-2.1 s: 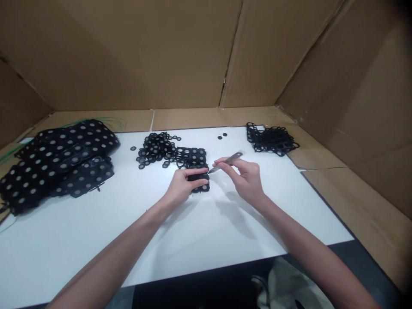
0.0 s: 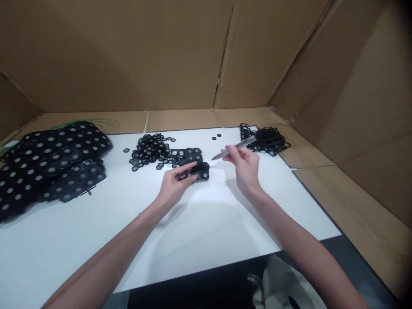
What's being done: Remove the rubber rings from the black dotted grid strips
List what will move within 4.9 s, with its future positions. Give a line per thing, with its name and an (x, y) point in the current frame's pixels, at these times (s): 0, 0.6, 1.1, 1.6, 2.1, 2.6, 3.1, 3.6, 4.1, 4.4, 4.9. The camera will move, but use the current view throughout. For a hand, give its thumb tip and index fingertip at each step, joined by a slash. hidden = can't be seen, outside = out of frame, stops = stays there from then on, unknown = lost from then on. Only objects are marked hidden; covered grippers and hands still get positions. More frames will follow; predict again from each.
slim metal craft knife: (234, 149) (217, 160) (217, 163) (212, 166) (207, 166) (230, 155) (220, 162) (217, 164) (220, 164) (220, 164) (210, 167)
left hand: (197, 177)/(195, 163) (196, 173)/(200, 167) (200, 178)/(199, 166) (200, 179)/(200, 166) (200, 179)/(202, 168) (198, 178)/(198, 162) (201, 179)/(197, 170) (203, 180)/(202, 171) (205, 183)/(202, 169) stops
right hand: (232, 146)/(227, 149) (213, 164)/(208, 165) (211, 168)/(204, 168) (209, 171)/(201, 172) (202, 170)/(198, 175) (225, 156)/(219, 158) (215, 166)/(210, 168) (213, 168)/(207, 170) (215, 168)/(208, 169) (214, 169)/(207, 170) (207, 170)/(201, 174)

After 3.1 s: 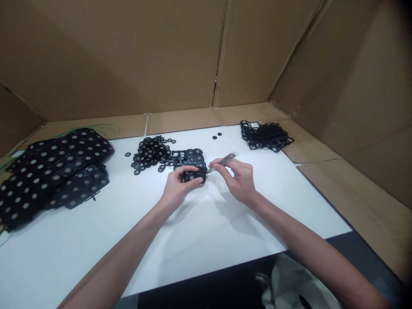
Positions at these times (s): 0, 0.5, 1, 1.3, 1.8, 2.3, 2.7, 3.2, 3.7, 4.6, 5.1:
black perforated rubber grid strip: (192, 165) (192, 165) (192, 166) (191, 167) (191, 166) (192, 166) (192, 167) (191, 167) (192, 166) (204, 183) (217, 203)
slim metal craft knife: (221, 162) (218, 164) (221, 164) (221, 164) (212, 167) (219, 162) (218, 163) (214, 166) (210, 168) hidden hidden
left hand: (203, 179)/(198, 171) (205, 181)/(203, 171) (208, 184)/(204, 169) (207, 183)/(203, 167) (205, 182)/(203, 167) (204, 179)/(204, 170) (205, 179)/(206, 169) (205, 181)/(207, 170) (205, 182)/(206, 170) (219, 210)/(235, 210) (201, 231)/(205, 236)
right hand: (217, 166)/(211, 168) (214, 168)/(208, 170) (216, 169)/(209, 169) (215, 170)/(209, 171) (208, 171)/(203, 175) (213, 168)/(207, 170) (213, 169)/(206, 170) (210, 171)/(204, 175) (207, 173)/(200, 176) (208, 154)/(213, 172) (207, 153)/(209, 142)

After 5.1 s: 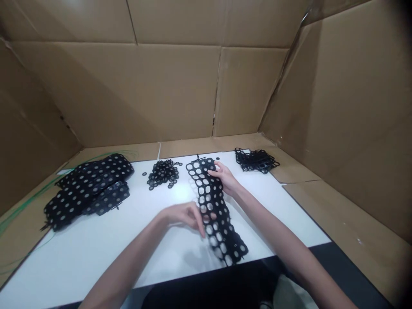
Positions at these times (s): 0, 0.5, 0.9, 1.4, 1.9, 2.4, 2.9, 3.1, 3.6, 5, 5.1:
black perforated rubber grid strip: (214, 210) (208, 215) (208, 217) stops
left hand: (201, 230)/(205, 235) (189, 179)/(188, 184) (191, 181)/(192, 185) (198, 193)/(197, 186) (199, 191)/(196, 182) (196, 187)/(194, 179) (198, 189)/(193, 181) (199, 190)/(193, 181) (194, 184)/(190, 180) (195, 185)/(195, 180) (195, 184)/(196, 181)
right hand: (207, 172)/(209, 164) (197, 183)/(198, 173) (200, 186)/(197, 181) (202, 187)/(197, 183) (203, 189)/(198, 190) (203, 189)/(197, 185) (203, 189)/(196, 183) (202, 189)/(197, 186) (202, 190)/(200, 184) (199, 196)/(197, 185) (200, 196)/(195, 186)

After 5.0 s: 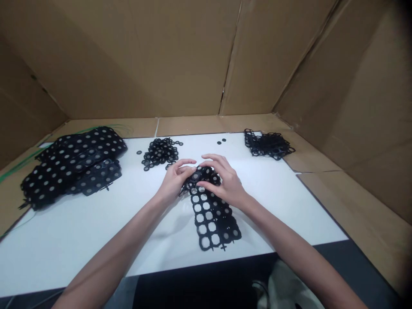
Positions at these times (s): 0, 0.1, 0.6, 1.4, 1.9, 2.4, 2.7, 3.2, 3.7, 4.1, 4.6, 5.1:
black rubber ring: hidden hidden hidden hidden hidden (205, 175) (225, 153) (170, 144) hidden hidden hidden hidden
left hand: (197, 168)/(197, 163) (197, 167)/(198, 164) (200, 171)/(192, 156) (203, 175)/(195, 161) (203, 178)/(199, 165) (204, 179)/(201, 168) (202, 175)/(199, 166) (206, 181)/(196, 169) (198, 169)/(191, 176) (203, 174)/(193, 168) (205, 178)/(195, 170) (204, 177)/(195, 170)
right hand: (201, 182)/(199, 169) (202, 182)/(197, 170) (205, 175)/(204, 165) (212, 168)/(208, 167) (207, 177)/(202, 173) (211, 173)/(202, 176) (231, 149)/(225, 152) (172, 147)/(166, 140) (207, 174)/(203, 162) (209, 174)/(204, 170) stops

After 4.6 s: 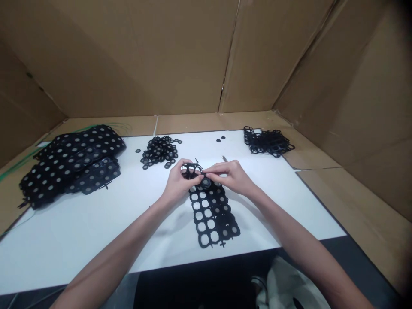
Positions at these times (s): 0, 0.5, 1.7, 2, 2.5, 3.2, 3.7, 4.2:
black rubber ring: (204, 173) (205, 172) (205, 173) (207, 172) (221, 155) hidden hidden hidden
left hand: (204, 176)/(194, 168) (203, 175)/(194, 168) (204, 174)/(195, 188) (203, 172)/(203, 180) (199, 168)/(197, 178) (196, 165)/(195, 170) (198, 169)/(192, 179) (184, 158)/(181, 163)
right hand: (208, 176)/(201, 173) (208, 174)/(203, 171) (207, 176)/(203, 170) (208, 171)/(203, 168) (228, 151)/(225, 150) (209, 173)/(203, 166) (202, 175)/(198, 173) (223, 165)/(227, 171)

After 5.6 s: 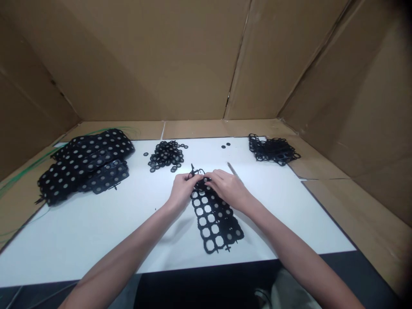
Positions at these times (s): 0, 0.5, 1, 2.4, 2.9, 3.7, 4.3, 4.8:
black perforated rubber grid strip: (212, 212) (213, 212) (210, 206) (211, 208) (212, 206) (212, 204) stops
left hand: (204, 175)/(200, 183) (204, 175)/(198, 184) (194, 162)/(196, 170) (204, 177)/(197, 183) unknown
right hand: (209, 182)/(204, 180) (210, 184)/(207, 189) (225, 172)/(231, 172) (208, 180)/(205, 185) (229, 166)/(237, 167) (205, 177)/(205, 177) (204, 171)/(202, 169) (202, 172)/(204, 174)

